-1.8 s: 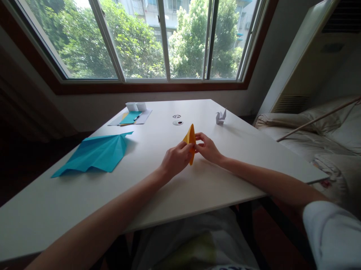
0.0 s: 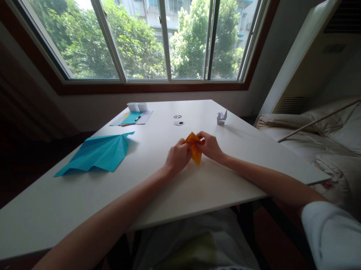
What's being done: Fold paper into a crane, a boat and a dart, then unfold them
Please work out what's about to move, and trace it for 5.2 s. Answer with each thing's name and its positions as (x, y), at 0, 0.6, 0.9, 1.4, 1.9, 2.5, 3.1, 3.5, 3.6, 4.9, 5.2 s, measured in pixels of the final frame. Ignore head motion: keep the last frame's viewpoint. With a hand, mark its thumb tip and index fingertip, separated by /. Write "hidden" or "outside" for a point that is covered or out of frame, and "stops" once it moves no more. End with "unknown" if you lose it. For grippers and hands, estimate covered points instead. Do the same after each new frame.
yellow origami paper boat: (194, 146) (198, 141) (198, 144) (201, 142) (199, 141) (190, 144) (191, 141) (190, 145) (189, 145) (192, 154) (191, 154)
left hand: (189, 148)/(194, 147) (189, 141)/(184, 132) (189, 143)/(190, 141) (186, 139)/(188, 136) (197, 149)/(191, 135) (181, 143)/(186, 138) (182, 145)/(185, 138) (178, 142)/(185, 140) (179, 142)/(185, 141) (191, 160)/(191, 149) (191, 162)/(190, 150)
right hand: (196, 143)/(195, 141) (197, 140)/(196, 137) (196, 142)/(198, 140) (200, 138)/(201, 137) (200, 140)/(199, 138) (195, 140)/(194, 137) (197, 139)/(194, 137) (200, 137)/(194, 138) (200, 137)/(193, 139) (194, 162)/(191, 152) (195, 164)/(190, 152)

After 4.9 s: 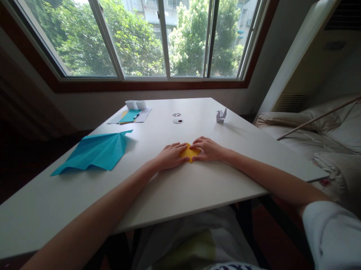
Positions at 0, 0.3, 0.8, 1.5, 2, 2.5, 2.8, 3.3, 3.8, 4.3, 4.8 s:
left hand: (190, 158)/(190, 147) (189, 160)/(189, 148) (184, 162)/(187, 156) (182, 151)/(186, 145) (183, 151)/(190, 150) (181, 152)/(192, 152) (182, 152)/(192, 152) (181, 152)/(191, 151) (181, 155)/(190, 154) (182, 155)/(191, 156) (187, 165)/(187, 154)
right hand: (192, 160)/(189, 150) (194, 162)/(189, 150) (196, 163)/(190, 152) (194, 146)/(188, 140) (192, 147)/(187, 147) (194, 147)/(189, 146) (195, 149)/(190, 147) (201, 151)/(197, 151) (201, 148)/(193, 150) (197, 157)/(190, 159) (202, 151)/(194, 151)

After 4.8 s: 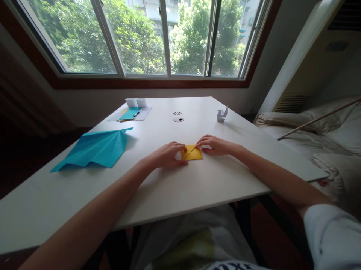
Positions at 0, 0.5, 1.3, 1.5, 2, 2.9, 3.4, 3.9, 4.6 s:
yellow origami paper boat: (192, 152) (191, 149) (190, 141) (189, 143) (190, 149) (192, 153) stops
left hand: (188, 163)/(188, 152) (186, 158)/(184, 159) (182, 141)/(183, 140) (183, 146)/(183, 143) (182, 150)/(182, 150) (186, 155)/(190, 156) (185, 155)/(194, 159) (179, 159)/(193, 160) (181, 158)/(191, 159)
right hand: (203, 150)/(195, 149) (203, 150)/(195, 148) (200, 142)/(198, 143) (200, 144)/(198, 143) (199, 149)/(198, 147) (200, 152)/(197, 154) (200, 153)/(191, 153) (204, 151)/(199, 152) (197, 153)/(195, 151)

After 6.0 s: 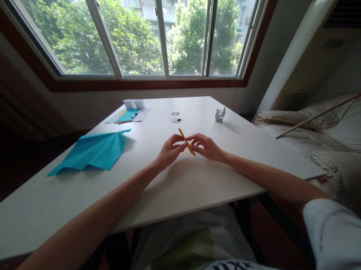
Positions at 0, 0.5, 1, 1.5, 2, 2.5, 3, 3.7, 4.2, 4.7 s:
yellow origami paper boat: (187, 143) (187, 143) (188, 140) (185, 144) (189, 148) (187, 137) (188, 144) (187, 148) (189, 151) (188, 150)
left hand: (189, 144)/(185, 141) (189, 145)/(184, 141) (183, 141)/(182, 138) (184, 144)/(182, 141) (189, 151)/(184, 141) (186, 146)/(182, 144) (185, 142)/(184, 142) (185, 144)/(184, 143) stops
right hand: (190, 147)/(186, 140) (190, 149)/(186, 137) (193, 143)/(191, 135) (191, 151)/(187, 143) (192, 140)/(193, 141) (193, 139)/(192, 137) (191, 149)/(192, 148) (192, 146)/(190, 144) stops

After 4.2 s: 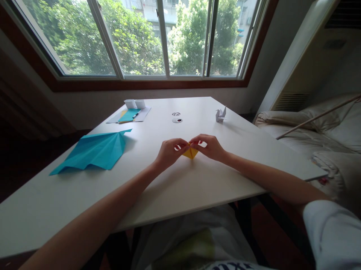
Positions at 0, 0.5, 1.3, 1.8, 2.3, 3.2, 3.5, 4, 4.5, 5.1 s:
yellow origami paper boat: (191, 151) (190, 151) (190, 151) (190, 151) (188, 153) (190, 153) (189, 153) (189, 153) (190, 155) (191, 138)
left hand: (189, 146)/(189, 147) (188, 146)/(189, 146) (187, 146)/(187, 146) (185, 147)/(185, 147) (178, 147)/(180, 148) (184, 150)/(185, 151) (185, 149)/(186, 150) (187, 148)/(186, 148) (190, 149)/(188, 150) (185, 144)/(184, 141)
right hand: (193, 145)/(190, 144) (191, 145)/(190, 145) (192, 143)/(191, 143) (194, 142)/(192, 141) (198, 146)/(199, 146) (194, 147)/(194, 148) (194, 147)/(192, 148) (192, 146)/(191, 148) (191, 149)/(190, 149) (197, 133)/(197, 134)

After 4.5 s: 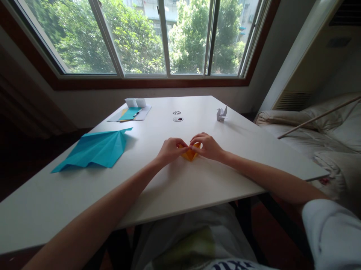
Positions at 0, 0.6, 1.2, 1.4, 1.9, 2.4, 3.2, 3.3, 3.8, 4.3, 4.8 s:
yellow origami paper boat: (190, 154) (191, 137) (188, 139) (189, 140) (185, 139) (186, 139) (186, 134) (186, 133) (186, 131) (188, 132) (187, 142)
left hand: (190, 148)/(187, 149) (185, 143)/(184, 140) (191, 148)/(191, 144) (191, 147)/(191, 143) (190, 147)/(190, 141) (188, 145)/(188, 141) (183, 137)/(182, 137) (182, 138)/(181, 138) (182, 135)/(180, 137) (175, 129)/(175, 130) (178, 139)/(177, 139)
right hand: (191, 147)/(190, 148) (197, 132)/(197, 133) (193, 137)/(193, 137) (193, 138)/(193, 139) (190, 149)/(190, 148) (192, 150)/(193, 150) (195, 141)/(193, 137) (195, 139)/(194, 136) (195, 136)/(195, 138) (195, 137)/(197, 138) (196, 145)/(192, 131)

